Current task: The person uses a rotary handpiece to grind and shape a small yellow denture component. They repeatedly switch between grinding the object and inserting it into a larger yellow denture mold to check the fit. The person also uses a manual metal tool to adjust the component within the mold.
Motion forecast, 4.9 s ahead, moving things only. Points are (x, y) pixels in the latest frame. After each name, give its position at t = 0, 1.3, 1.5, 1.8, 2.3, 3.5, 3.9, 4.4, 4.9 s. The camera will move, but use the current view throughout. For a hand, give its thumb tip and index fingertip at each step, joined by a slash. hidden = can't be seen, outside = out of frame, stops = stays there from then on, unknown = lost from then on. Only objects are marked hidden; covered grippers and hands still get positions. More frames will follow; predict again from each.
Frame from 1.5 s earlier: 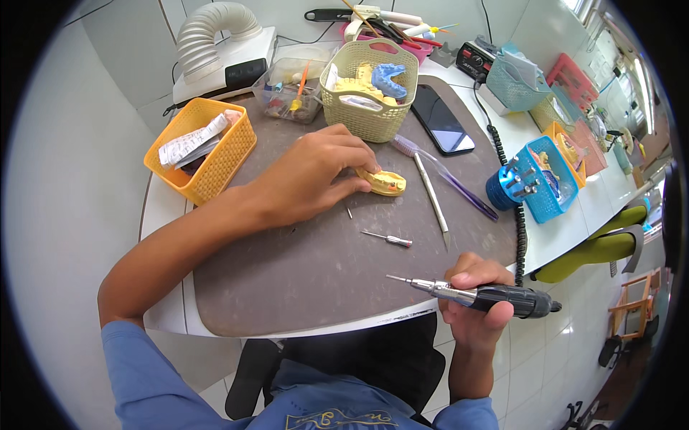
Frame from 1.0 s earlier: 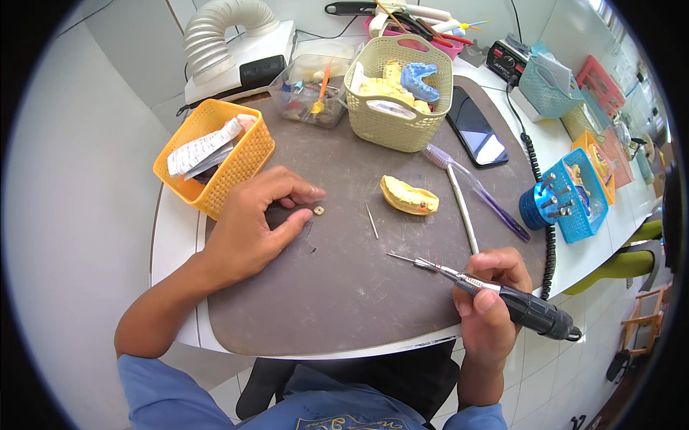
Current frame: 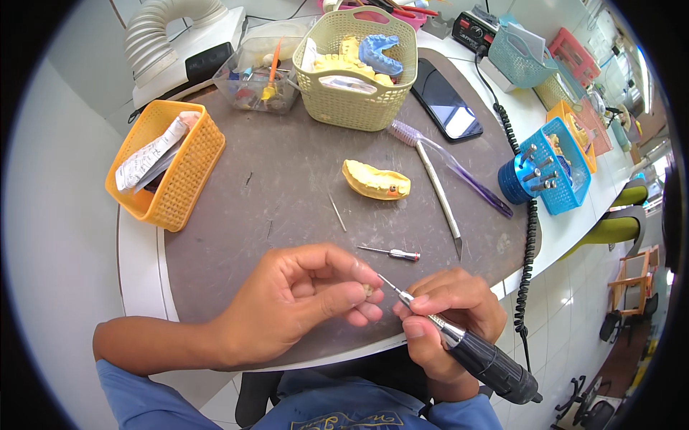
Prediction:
left hand: (360, 290)/(369, 278) (356, 297)/(361, 281) (358, 299)/(363, 283) (355, 300)/(361, 284) (351, 305)/(357, 286) (353, 305)/(359, 286) (354, 305)/(358, 287) (355, 297)/(359, 283) (354, 305)/(362, 291)
right hand: (398, 319)/(416, 298) (385, 326)/(410, 310) (376, 322)/(403, 307) (374, 323)/(401, 310) (374, 320)/(396, 309) (376, 323)/(399, 310) (376, 325)/(400, 309) (395, 327)/(418, 313) (376, 322)/(398, 311)

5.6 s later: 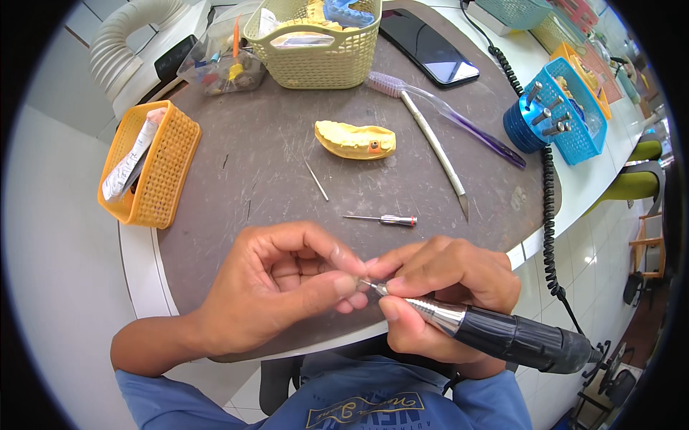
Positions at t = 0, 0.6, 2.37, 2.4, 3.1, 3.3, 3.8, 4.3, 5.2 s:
black and silver rotary handpiece: (482, 329) (481, 332) (475, 346) (474, 346) (477, 345) (477, 345) (479, 341) (481, 337) (485, 341)
right hand: (369, 303)/(394, 289) (372, 302)/(395, 290) (373, 307)/(388, 295) (374, 307)/(386, 296) (373, 309)/(389, 295) (371, 311)/(391, 294) (375, 306)/(397, 294) (373, 302)/(398, 292) (390, 308)/(411, 294)

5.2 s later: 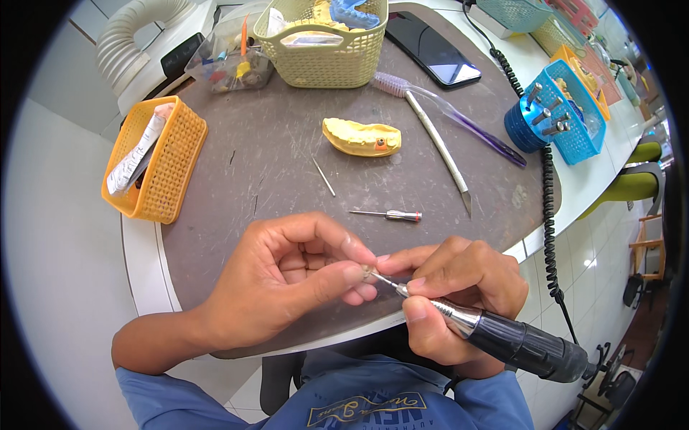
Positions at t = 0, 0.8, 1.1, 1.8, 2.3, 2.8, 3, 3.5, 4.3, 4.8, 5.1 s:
black and silver rotary handpiece: (490, 333) (484, 333) (481, 333) (487, 322) (485, 330) (528, 308) (587, 261) (601, 236) (510, 164) (484, 156) (476, 150)
small yellowish tooth crown: (368, 272) (372, 276) (370, 277) (369, 277) (367, 278) (354, 257) (353, 254) (346, 247) (286, 192) (286, 199) (299, 195)
left hand: (352, 273)/(361, 260) (356, 274)/(358, 262) (355, 277)/(360, 264) (352, 277)/(356, 262) (351, 278)/(353, 262) (349, 259)/(351, 242) (346, 256)/(350, 237) (340, 247)/(343, 240) (292, 203)/(273, 184) (289, 212)/(286, 189) (294, 212)/(297, 171)
right hand: (396, 302)/(417, 288) (382, 298)/(404, 286) (380, 296)/(402, 285) (384, 296)/(404, 284) (380, 300)/(400, 287) (454, 285)/(469, 280) (555, 254)/(547, 258) (594, 237)/(613, 200) (491, 184)/(518, 160) (467, 171)/(487, 138) (470, 166)/(481, 128)

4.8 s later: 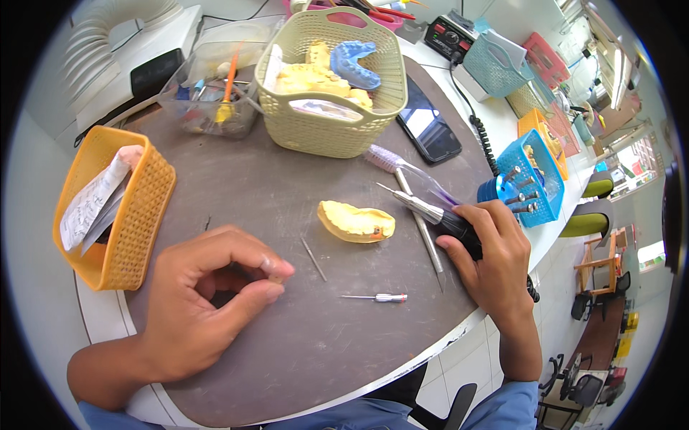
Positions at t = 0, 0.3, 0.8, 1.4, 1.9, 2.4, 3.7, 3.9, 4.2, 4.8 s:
black and silver rotary handpiece: (454, 225) (450, 230) (443, 234) stops
small yellowish tooth crown: (277, 279) (290, 275) (270, 257) (309, 320) (310, 322) (309, 319) (316, 323) stops
yellow denture mold: (355, 221) (355, 221) (345, 238) (293, 315) (294, 315) (294, 312) (300, 316) stops
small metal screwdriver: (379, 297) (379, 297) (379, 297) hidden hidden hidden (353, 332) (351, 337) (349, 332) (344, 321)
left hand: (279, 292)/(276, 268) (284, 292)/(288, 249) (271, 277)/(263, 249) (296, 329)/(301, 317) (297, 334)/(294, 322) (298, 333)/(301, 312) (303, 333)/(304, 315) stops
right hand: (440, 241)/(462, 212) (449, 243)/(468, 214) (387, 258)/(382, 244) (325, 327)/(324, 307) (323, 325)/(325, 310) (337, 329)/(351, 297) (339, 345)/(338, 329) (339, 346)/(332, 335) (354, 350)/(334, 341) (337, 351)/(343, 314)

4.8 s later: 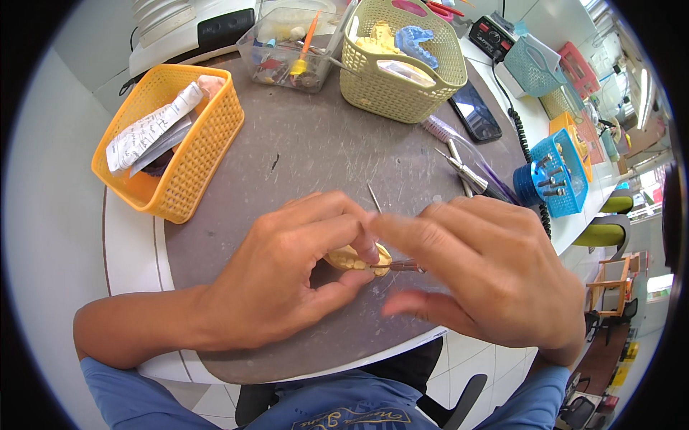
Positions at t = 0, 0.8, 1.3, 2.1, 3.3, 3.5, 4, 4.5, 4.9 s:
right hand: (393, 293)/(406, 251) (401, 292)/(433, 255) (417, 284)/(415, 267) (410, 278)/(432, 255) (425, 279)/(431, 260) (426, 282)/(432, 264) (423, 280)/(427, 260) (419, 287)/(419, 262) (401, 293)/(436, 256)

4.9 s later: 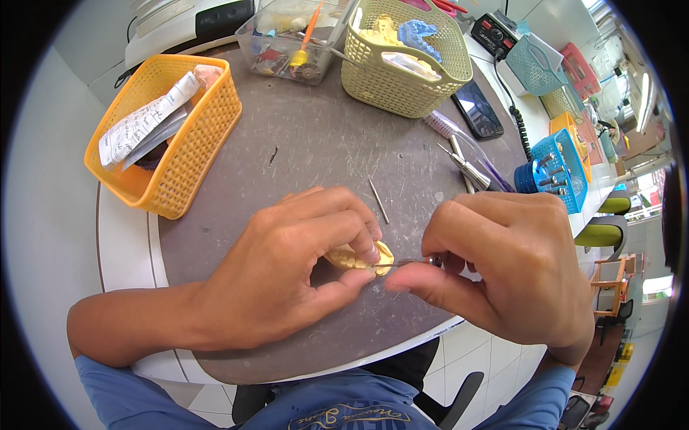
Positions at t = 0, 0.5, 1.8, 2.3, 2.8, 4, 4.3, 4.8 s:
black and silver rotary handpiece: (483, 183) (483, 183) (527, 256) (530, 295) (538, 310) (484, 357) (478, 359) (476, 362)
small yellowish tooth crown: (371, 267) (372, 266) (376, 357) (376, 295) (367, 270) (384, 302) stops
yellow denture mold: (358, 258) (359, 258) (332, 215) stops
small metal screwdriver: (409, 261) (451, 252) (425, 231) stops
left hand: (356, 280)/(361, 259) (355, 274)/(360, 261) (371, 360)/(378, 347) (367, 306)/(379, 292) (361, 274)/(362, 257) (370, 310)/(379, 294) (368, 311)/(373, 293) (369, 312)/(371, 292)
right hand: (406, 292)/(443, 255) (446, 264)/(477, 238) (521, 268)/(543, 239) (528, 314)/(547, 262) (550, 318)/(514, 307) (391, 334)/(419, 316) (387, 331)/(413, 316) (387, 330)/(411, 316)

